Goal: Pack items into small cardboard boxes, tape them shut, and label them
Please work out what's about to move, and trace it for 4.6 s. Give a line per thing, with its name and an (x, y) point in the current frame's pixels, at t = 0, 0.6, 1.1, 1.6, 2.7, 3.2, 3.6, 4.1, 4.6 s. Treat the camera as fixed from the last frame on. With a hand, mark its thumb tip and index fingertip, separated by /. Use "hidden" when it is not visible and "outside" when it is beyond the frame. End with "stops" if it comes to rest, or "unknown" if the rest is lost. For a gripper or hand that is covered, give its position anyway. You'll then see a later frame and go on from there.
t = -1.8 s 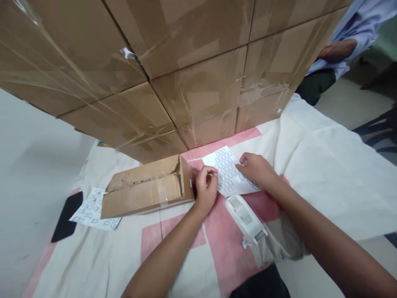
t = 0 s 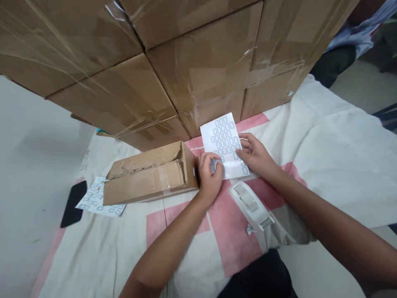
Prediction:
white sheet of blue-bordered labels: (224, 147) (224, 146) (223, 147) (223, 147) (224, 145) (221, 147) (216, 153) (214, 160) (217, 155)
left hand: (217, 163)/(220, 162) (218, 164)/(221, 162) (219, 164)/(222, 162) (219, 164)/(221, 162) (218, 164)/(222, 162) (220, 165)/(221, 161) (228, 165)/(224, 150) (225, 164)/(224, 156) (227, 167)/(227, 161)
right hand: (234, 152)/(235, 140) (235, 153)/(235, 140) (234, 153)/(234, 141) (233, 154)/(234, 141) (233, 154)/(234, 141) (231, 155)/(231, 143) (228, 157)/(227, 160) (229, 164)/(225, 167) (227, 159)/(228, 160)

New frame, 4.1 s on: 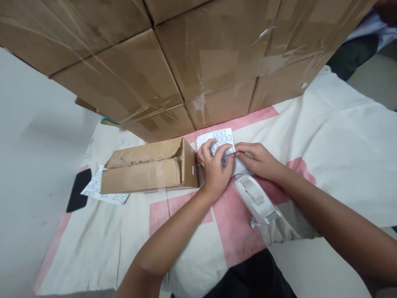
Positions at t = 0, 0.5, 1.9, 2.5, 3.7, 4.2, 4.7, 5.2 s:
white sheet of blue-bordered labels: (220, 151) (223, 146) (222, 145) (220, 148) (227, 146) (236, 141) stops
left hand: (232, 155)/(231, 146) (234, 158)/(234, 152) (235, 155)/(231, 148) (233, 156)/(230, 153) (235, 158)/(237, 159) (235, 156)/(236, 155) stops
right hand: (236, 155)/(232, 158) (235, 149)/(235, 151) (239, 151)/(233, 138) (237, 155)/(231, 139) (241, 141)/(240, 133) (242, 149)/(236, 146) (239, 155)/(234, 156) (237, 153)/(234, 155)

